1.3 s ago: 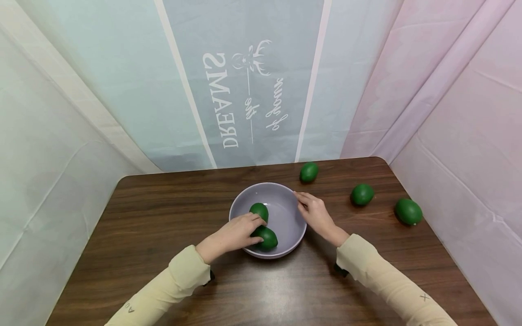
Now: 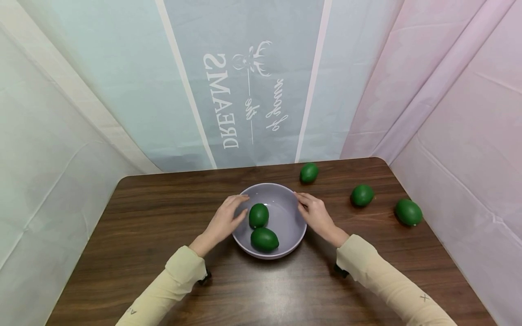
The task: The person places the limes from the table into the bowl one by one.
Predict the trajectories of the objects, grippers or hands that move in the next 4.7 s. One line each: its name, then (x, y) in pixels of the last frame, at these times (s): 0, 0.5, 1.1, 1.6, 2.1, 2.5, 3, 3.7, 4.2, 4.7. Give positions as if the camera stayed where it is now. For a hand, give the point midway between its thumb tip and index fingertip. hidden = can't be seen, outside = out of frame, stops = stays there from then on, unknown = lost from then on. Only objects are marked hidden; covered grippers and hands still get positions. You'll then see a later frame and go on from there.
left hand: (251, 206) (245, 202) (241, 202) stops
right hand: (300, 199) (300, 199) (300, 199) (300, 200) (302, 203) (304, 204) (309, 195) (314, 185) (315, 179) (317, 177)

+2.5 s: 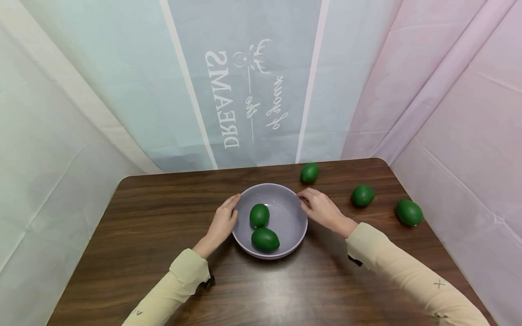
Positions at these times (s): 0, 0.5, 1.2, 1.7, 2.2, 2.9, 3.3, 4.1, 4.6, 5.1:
right hand: (304, 201) (309, 192) (313, 182) (315, 177) (317, 175) (312, 172) (313, 171) (311, 173) (309, 175) (308, 178)

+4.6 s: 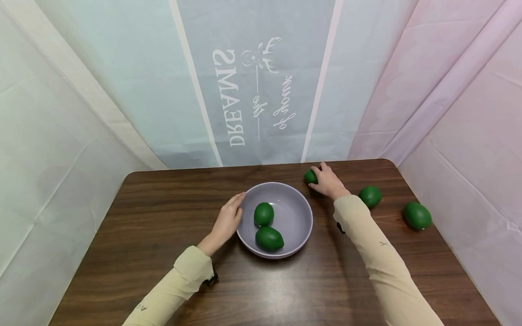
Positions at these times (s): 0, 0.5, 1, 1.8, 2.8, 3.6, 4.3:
green lime: (313, 177) (312, 180) (312, 181) (313, 187) (315, 185) (312, 182) (306, 186)
right hand: (315, 176) (314, 179) (314, 182) (315, 187) (315, 186) (312, 183) (305, 187)

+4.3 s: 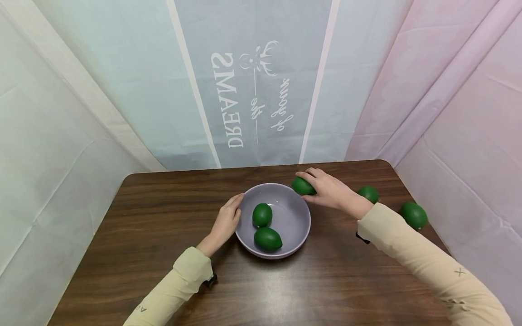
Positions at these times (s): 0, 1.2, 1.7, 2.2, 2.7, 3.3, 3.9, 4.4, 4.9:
green lime: (303, 187) (288, 199) (285, 205) (283, 210) (283, 213) stops
right hand: (303, 187) (288, 202) (285, 208) (283, 213) (284, 216) (282, 218) (290, 213) (303, 205) (314, 201)

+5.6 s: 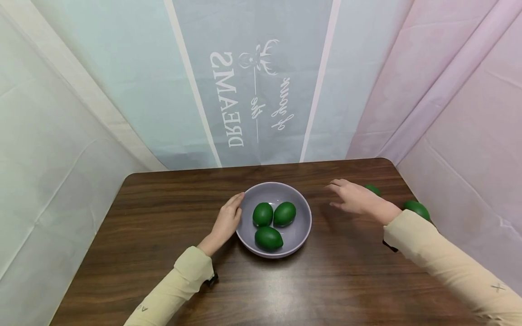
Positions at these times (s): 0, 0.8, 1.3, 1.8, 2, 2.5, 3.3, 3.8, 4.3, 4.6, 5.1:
green lime: (369, 195) (369, 195) (369, 195) (369, 195) (369, 195) (365, 198) (364, 197) (362, 199) (356, 198) (351, 198) (346, 197)
right hand: (334, 198) (352, 196) (358, 193) (363, 194) (364, 195) (364, 198) (363, 198) (361, 198) (354, 197) (350, 198) (343, 198)

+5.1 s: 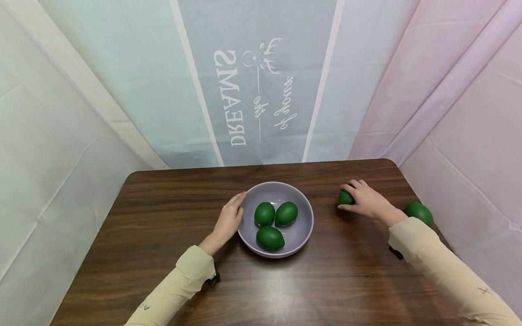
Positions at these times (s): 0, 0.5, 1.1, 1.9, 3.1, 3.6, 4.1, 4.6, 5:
green lime: (348, 197) (343, 197) (336, 198) (328, 198) (314, 203) (308, 208) (304, 213) (301, 219) (297, 222)
right hand: (345, 198) (338, 199) (332, 200) (323, 202) (309, 210) (303, 214) (299, 218) (295, 225) (292, 227)

